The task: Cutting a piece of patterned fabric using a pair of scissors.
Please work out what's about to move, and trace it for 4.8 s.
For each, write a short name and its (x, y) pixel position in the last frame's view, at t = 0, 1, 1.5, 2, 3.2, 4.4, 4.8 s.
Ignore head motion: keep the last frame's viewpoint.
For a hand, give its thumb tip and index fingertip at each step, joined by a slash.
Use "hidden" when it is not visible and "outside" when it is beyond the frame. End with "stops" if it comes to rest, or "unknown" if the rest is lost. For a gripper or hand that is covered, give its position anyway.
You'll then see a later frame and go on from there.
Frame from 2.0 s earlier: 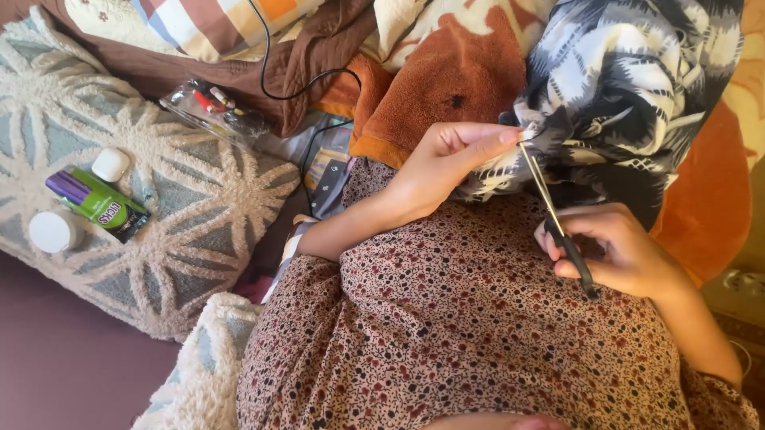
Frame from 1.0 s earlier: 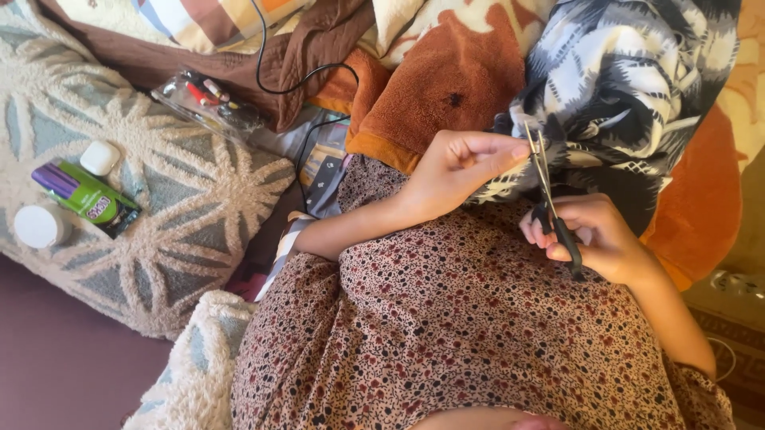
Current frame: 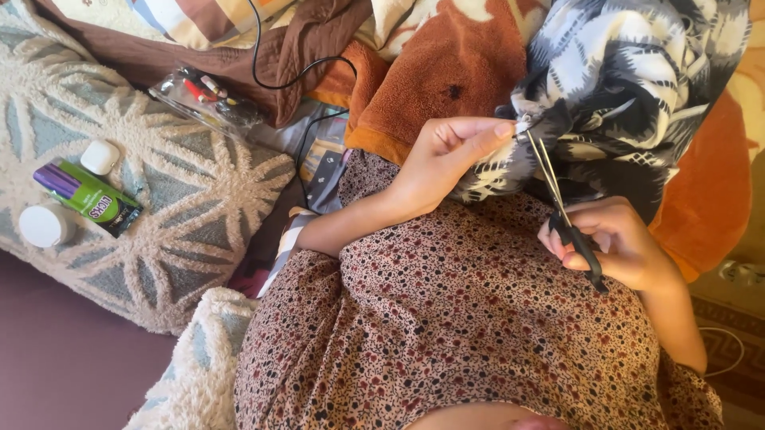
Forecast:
left hand: (499, 135)/(518, 125) (518, 157)/(533, 151) (504, 138)/(523, 130) (503, 141)/(520, 132) (521, 164)/(536, 152) (510, 151)/(520, 130) (509, 153)/(521, 138)
right hand: (561, 262)/(571, 265) (550, 246)/(558, 252) (569, 264)/(571, 265) (564, 263)/(570, 265) (562, 258)/(568, 261) (539, 258)/(559, 258) (578, 274)/(574, 272)

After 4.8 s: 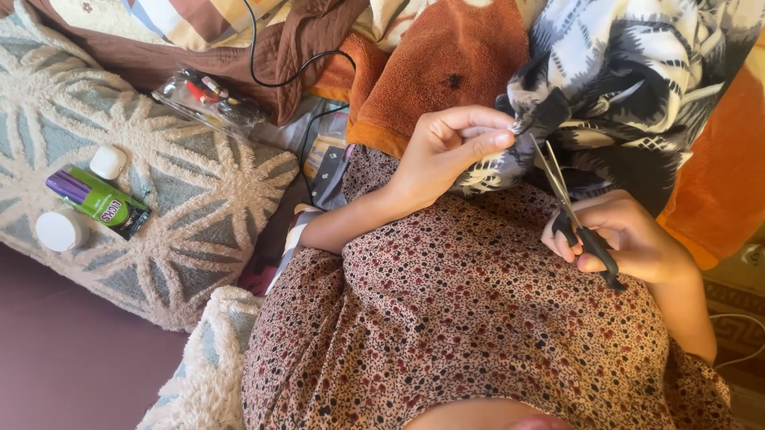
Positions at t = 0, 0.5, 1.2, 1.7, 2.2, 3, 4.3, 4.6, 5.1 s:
black-handled scissors: (569, 211) (564, 213) (550, 209) (552, 201) (561, 200) (597, 166) hidden (548, 30) (548, 30)
black, white and grey patterned fabric: (622, 86) (623, 89) (619, 86) (621, 89) (621, 91) (622, 90) (606, 87) (622, 97) (620, 103)
left hand: (503, 144)/(515, 127) (505, 143)/(516, 131) (507, 150)/(519, 143) (518, 166)/(527, 151) (517, 162)/(528, 152) (503, 135)/(519, 121) (516, 162)/(530, 146) (514, 159)/(532, 139) (517, 161)/(533, 114)
right hand: (576, 266)/(574, 263) (568, 263)/(570, 264) (538, 251)/(560, 237) (554, 252)/(559, 248) (566, 252)/(558, 252) (566, 221)/(563, 217) (537, 181)/(560, 147) (523, 159)/(541, 146) (542, 146)/(546, 151)

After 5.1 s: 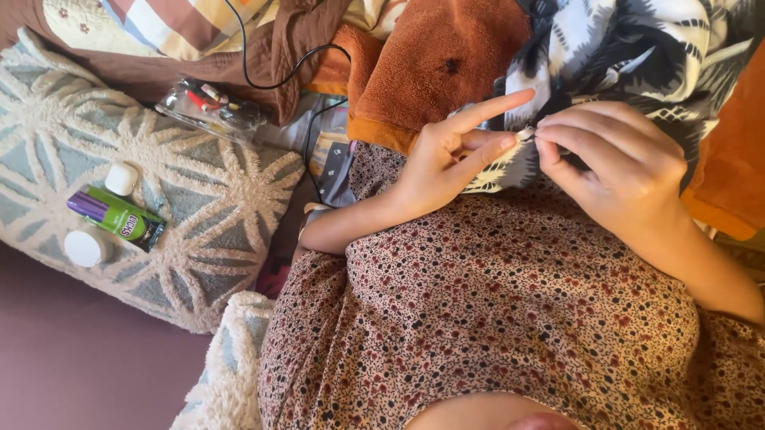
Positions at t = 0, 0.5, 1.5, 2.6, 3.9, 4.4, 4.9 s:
black, white and grey patterned fabric: (622, 74) (620, 72) (616, 69) (605, 60) (649, 68) (644, 70) (639, 74)
left hand: (513, 148)/(526, 95) (511, 149)/(524, 97) (511, 157)/(524, 109) (523, 210)/(543, 199) (503, 144)/(521, 120) (513, 154)/(520, 150) (510, 157)/(519, 148)
right hand: (539, 129)/(544, 134) (565, 131)/(571, 134) (568, 126)/(566, 130) (455, 50)/(449, 40) (577, 133)/(568, 123) (570, 125)/(558, 120) (533, 164)/(541, 155)

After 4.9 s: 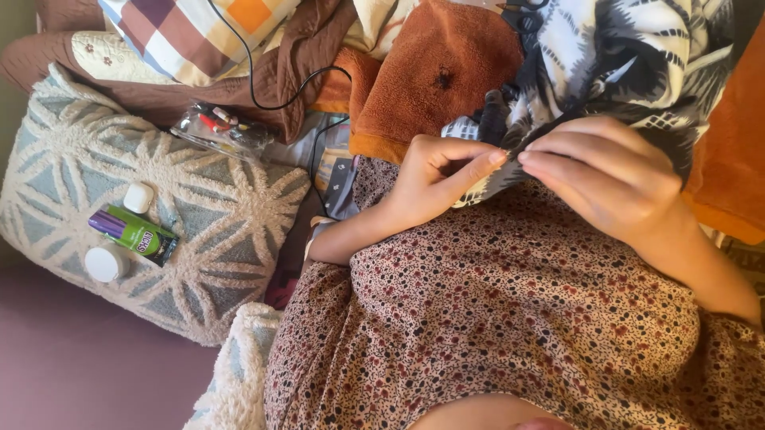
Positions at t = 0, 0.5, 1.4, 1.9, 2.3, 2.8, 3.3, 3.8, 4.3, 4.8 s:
black-handled scissors: (525, 6) (525, 6) (525, 6) (525, 6) (525, 6) (527, 14) (536, 5) (548, 199) (545, 193) (538, 190)
black, white and grey patterned fabric: (614, 81) (612, 88) (616, 92) (615, 94) (617, 70) (651, 83) (661, 80) (575, 88) (588, 86) (595, 94)
left hand: (500, 163)/(508, 155) (507, 169)/(511, 166) (505, 166)/(512, 163) (517, 191)/(523, 177) (512, 170)/(519, 161) (508, 153)/(521, 155) (500, 147)/(498, 173) (464, 135)/(482, 143) (472, 130)/(470, 165) (489, 149)/(493, 153)
right hand: (522, 168)/(528, 160) (516, 160)/(527, 161) (519, 171)/(528, 156) (532, 179)/(527, 168) (533, 88)/(527, 96) (521, 32)/(533, 16) (536, 2)/(562, 9) (560, 257)/(551, 253) (566, 248)/(570, 248) (558, 240)/(556, 241)

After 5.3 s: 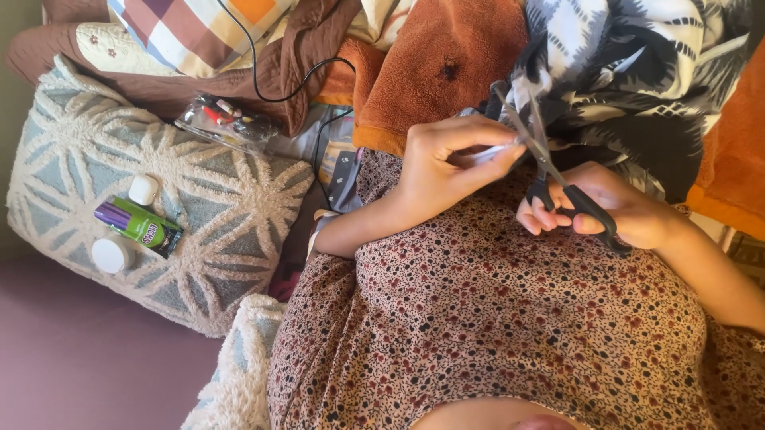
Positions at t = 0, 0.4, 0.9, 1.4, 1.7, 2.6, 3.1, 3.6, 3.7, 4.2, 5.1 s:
black-handled scissors: (546, 164) (568, 173) (554, 184) (548, 180) (546, 167) (642, 145) (554, 180) (552, 182) (553, 181) (550, 179) (545, 172)
left hand: (520, 156)/(521, 142) (493, 138)/(499, 117) (487, 129)/(492, 111) (493, 137)/(500, 125) (512, 152)/(514, 142) (514, 154)/(524, 145) (482, 124)/(492, 108) (487, 131)/(492, 109) (487, 131)/(492, 111) (496, 139)/(501, 120) (512, 149)/(521, 114)
right hand: (580, 227)/(564, 232) (592, 240)/(581, 241) (572, 241)/(573, 243) (563, 238)/(564, 243) (578, 225)/(564, 235) (643, 228)/(608, 229) (569, 239)/(573, 241) (569, 239)/(576, 241) (567, 241)/(573, 244) (564, 238)/(567, 240) (566, 225)/(569, 236)

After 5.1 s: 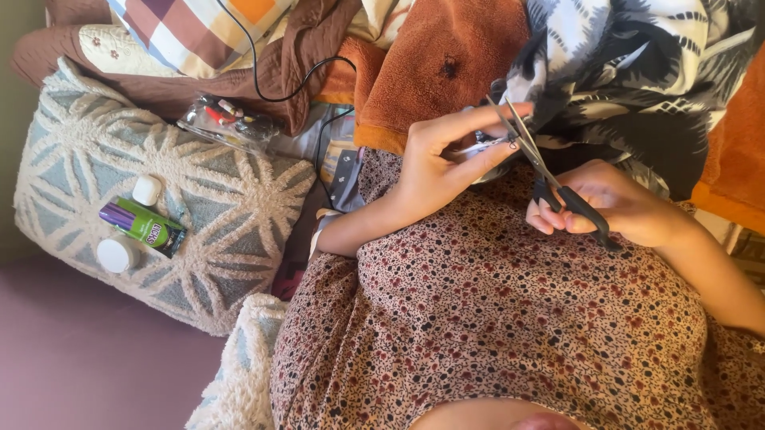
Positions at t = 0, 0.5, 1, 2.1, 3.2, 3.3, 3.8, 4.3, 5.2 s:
black-handled scissors: (544, 172) (537, 166) (575, 141) (548, 179) (556, 176) (556, 175) (548, 183) (550, 182) (559, 175)
black, white and grey patterned fabric: (622, 84) (607, 83) stops
left hand: (512, 148)/(520, 113) (508, 155)/(510, 134) (513, 151)/(520, 135) (484, 132)/(494, 114) (493, 139)/(503, 120) (484, 132)/(495, 112) (481, 131)/(488, 106) (486, 136)/(492, 115) (491, 137)/(497, 115)
right hand: (567, 225)/(570, 235) (553, 219)/(560, 226) (586, 215)/(575, 220) (562, 236)/(567, 239) (569, 231)/(572, 238) (568, 232)/(573, 240) (563, 238)/(574, 244) (565, 239)/(573, 244) (574, 235)/(575, 241)

